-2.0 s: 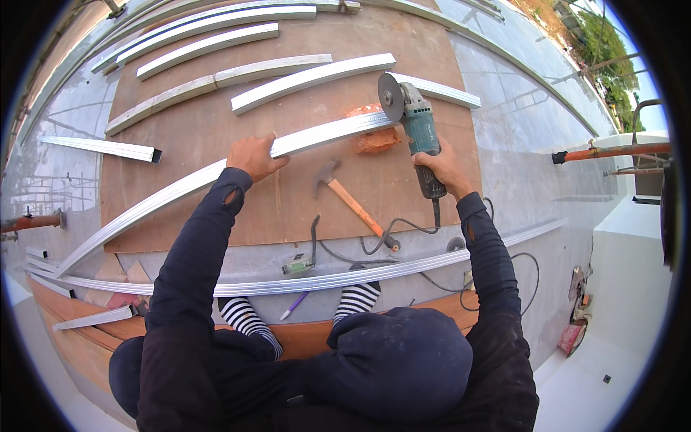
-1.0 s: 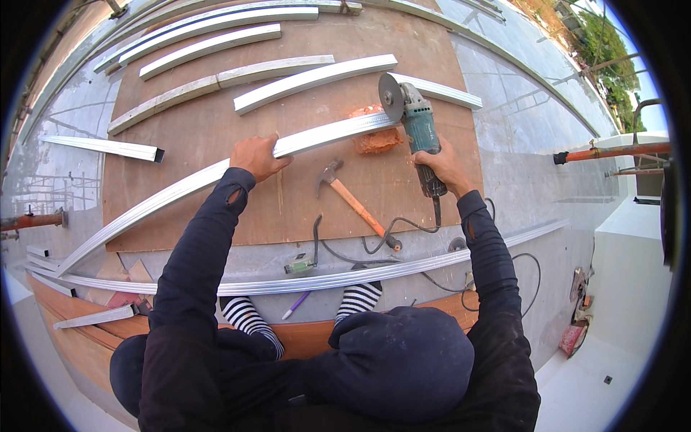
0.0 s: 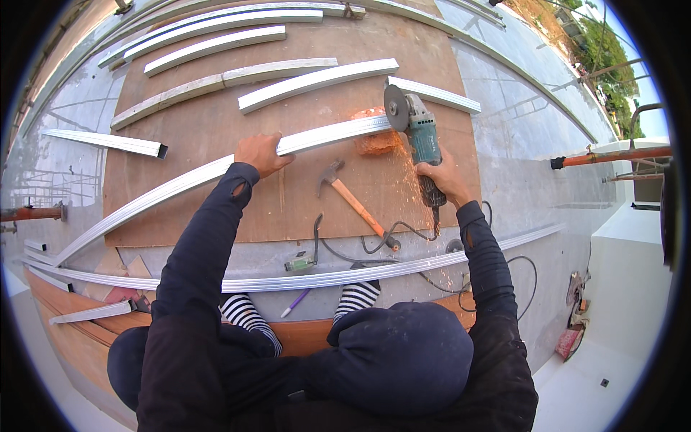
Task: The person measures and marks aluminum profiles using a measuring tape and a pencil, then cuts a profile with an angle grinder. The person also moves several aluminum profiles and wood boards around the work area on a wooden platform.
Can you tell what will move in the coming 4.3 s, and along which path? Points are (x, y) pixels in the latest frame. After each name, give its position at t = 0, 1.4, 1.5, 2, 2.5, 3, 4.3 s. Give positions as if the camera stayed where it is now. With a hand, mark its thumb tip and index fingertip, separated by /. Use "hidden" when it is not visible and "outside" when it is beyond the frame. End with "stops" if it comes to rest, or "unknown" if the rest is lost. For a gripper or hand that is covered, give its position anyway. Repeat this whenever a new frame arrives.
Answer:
teal angle grinder: (421, 138) (422, 147) (422, 147) (422, 150) (420, 151) (420, 155) (419, 141)
long aluminum profile: (221, 167) (220, 167) (220, 167) (215, 166) (211, 163) (206, 159) (216, 159)
right hand: (419, 167)/(421, 153) (420, 180)/(422, 163) (420, 182)/(422, 164) (419, 184)/(421, 166) (417, 184)/(419, 165) (416, 188)/(419, 172) (413, 170)/(419, 158)

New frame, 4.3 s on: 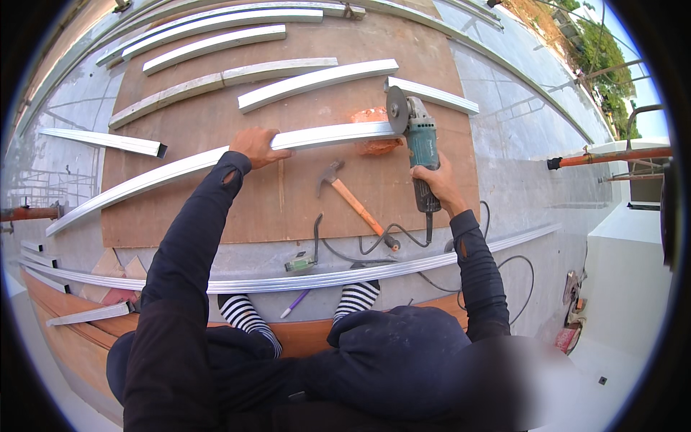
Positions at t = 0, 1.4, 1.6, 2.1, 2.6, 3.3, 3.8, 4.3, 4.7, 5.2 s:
teal angle grinder: (420, 141) (422, 156) (422, 157) (429, 160) (418, 135) (418, 132) (418, 136) (420, 142) (424, 147) (441, 153)
left hand: (293, 154)/(275, 139) (294, 154)/(276, 142) (294, 153)/(275, 141) (293, 133)/(276, 127) (290, 143)/(275, 126) (291, 144)/(276, 125) (289, 144)/(275, 125) (291, 143)/(277, 126) (291, 143)/(278, 127) (290, 145)/(272, 130)
right hand: (414, 170)/(419, 159) (414, 187)/(419, 172) (415, 189)/(420, 174) (419, 191)/(426, 175) (410, 165)/(416, 154) (410, 161)/(416, 151) (412, 165)/(417, 154) (412, 171)/(417, 160) (413, 176)/(421, 159) (428, 175)/(449, 153)

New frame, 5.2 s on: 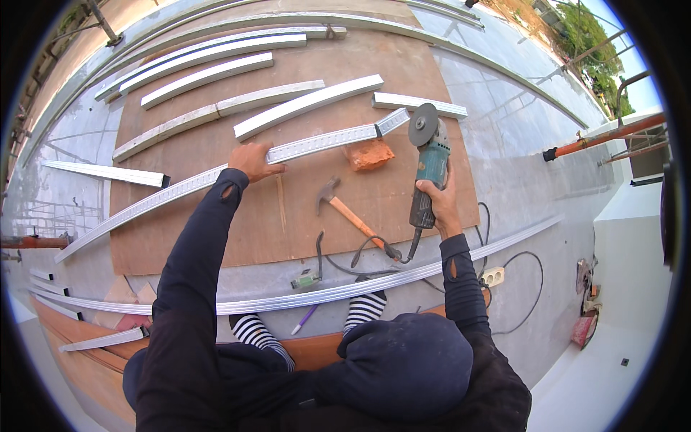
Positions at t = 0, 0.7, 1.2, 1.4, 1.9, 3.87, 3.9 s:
teal angle grinder: (432, 161) (451, 180) (445, 186) (445, 189) (436, 194) stops
long aluminum profile: (216, 175) (225, 176) (229, 169) (227, 172) (229, 179) (183, 259) (181, 256)
small aluminum offcut: (393, 121) (400, 124) (406, 118) (404, 120) (396, 127) (431, 148) (431, 148)
left hand: (287, 169)/(269, 155) (277, 169)/(265, 150) (262, 168)/(255, 152) (255, 172)/(251, 155) (252, 181)/(250, 163) (220, 250)/(220, 255) (217, 246)/(216, 250)
right hand: (420, 184)/(440, 160) (456, 187)/(435, 182) (440, 194)/(428, 197) (438, 199)/(435, 206) (406, 143)/(398, 115) (421, 277)/(408, 258) (418, 277)/(406, 258)

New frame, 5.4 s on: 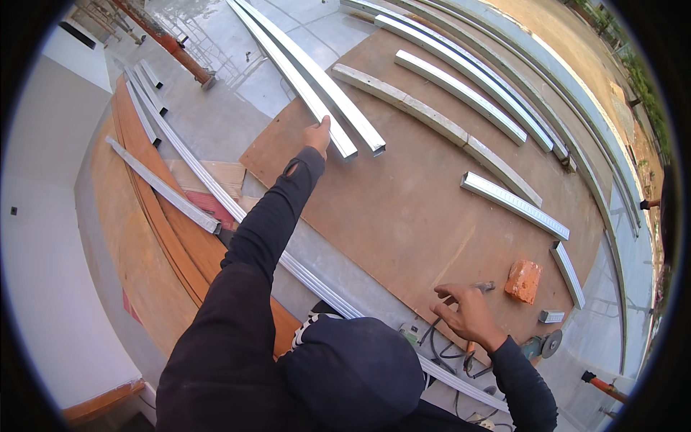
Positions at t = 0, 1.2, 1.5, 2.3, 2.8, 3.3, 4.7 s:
long aluminum profile: (302, 84) (309, 90) (311, 86) (307, 78) (307, 81) (311, 62) (311, 62)
left hand: (328, 116)/(327, 124) (336, 119)/(340, 128) (341, 118)/(340, 123) (342, 116)/(338, 122) (336, 113)/(333, 117) (338, 199)/(333, 195) (222, 213)/(209, 225)
right hand: (435, 307)/(440, 291) (435, 317)/(440, 302) (434, 319)/(440, 304) (430, 326)/(436, 309) (431, 328)/(437, 312) (423, 336)/(426, 321) (399, 332)/(400, 321)

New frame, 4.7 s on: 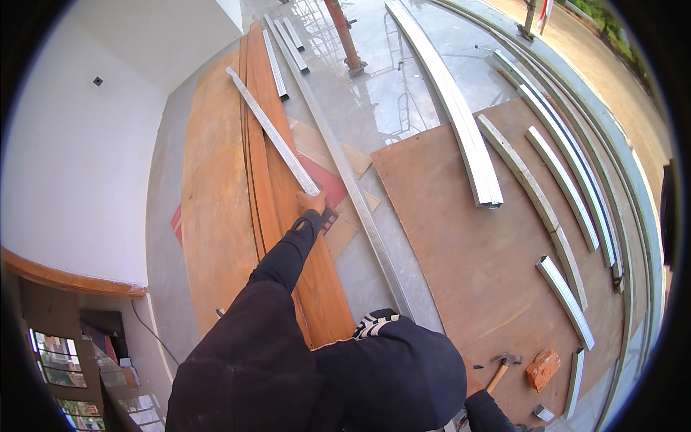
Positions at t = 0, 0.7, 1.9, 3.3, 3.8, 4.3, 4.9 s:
dull dimpled aluminum profile: (272, 132) (245, 141) (239, 135) stops
short aluminum profile: (293, 33) (293, 33) (293, 33) (293, 33) (293, 38) (309, 57) (316, 69)
left hand: (329, 190)/(308, 194) (262, 213)/(248, 217) (280, 192)/(259, 187) (259, 150)/(251, 147) stops
right hand: (435, 366)/(439, 357) (446, 357)/(456, 345) (342, 60)/(356, 37) (299, 54)/(306, 46) (305, 55)/(316, 54) (324, 71)/(336, 64) (317, 80)/(334, 72)

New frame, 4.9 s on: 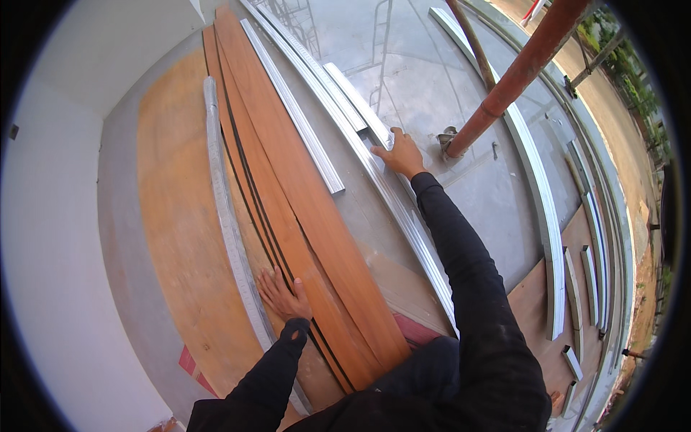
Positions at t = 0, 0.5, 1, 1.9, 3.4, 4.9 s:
short aluminum profile: (384, 138) (373, 120) (369, 100) (569, 422) (554, 410) (544, 412)
medium aluminum profile: (317, 70) (319, 63) (321, 54) (485, 239) (500, 314) (516, 335)
left hand: (297, 279)/(275, 266) (299, 282)/(277, 269) (301, 281)/(279, 269) (286, 257)/(265, 248) (432, 297)/(428, 279) (513, 377)/(525, 366)
right hand: (375, 150)/(396, 135) (368, 126)/(387, 112) (373, 112)/(391, 93) (527, 323)/(548, 284) (503, 362)/(527, 333) (521, 409)/(531, 395)

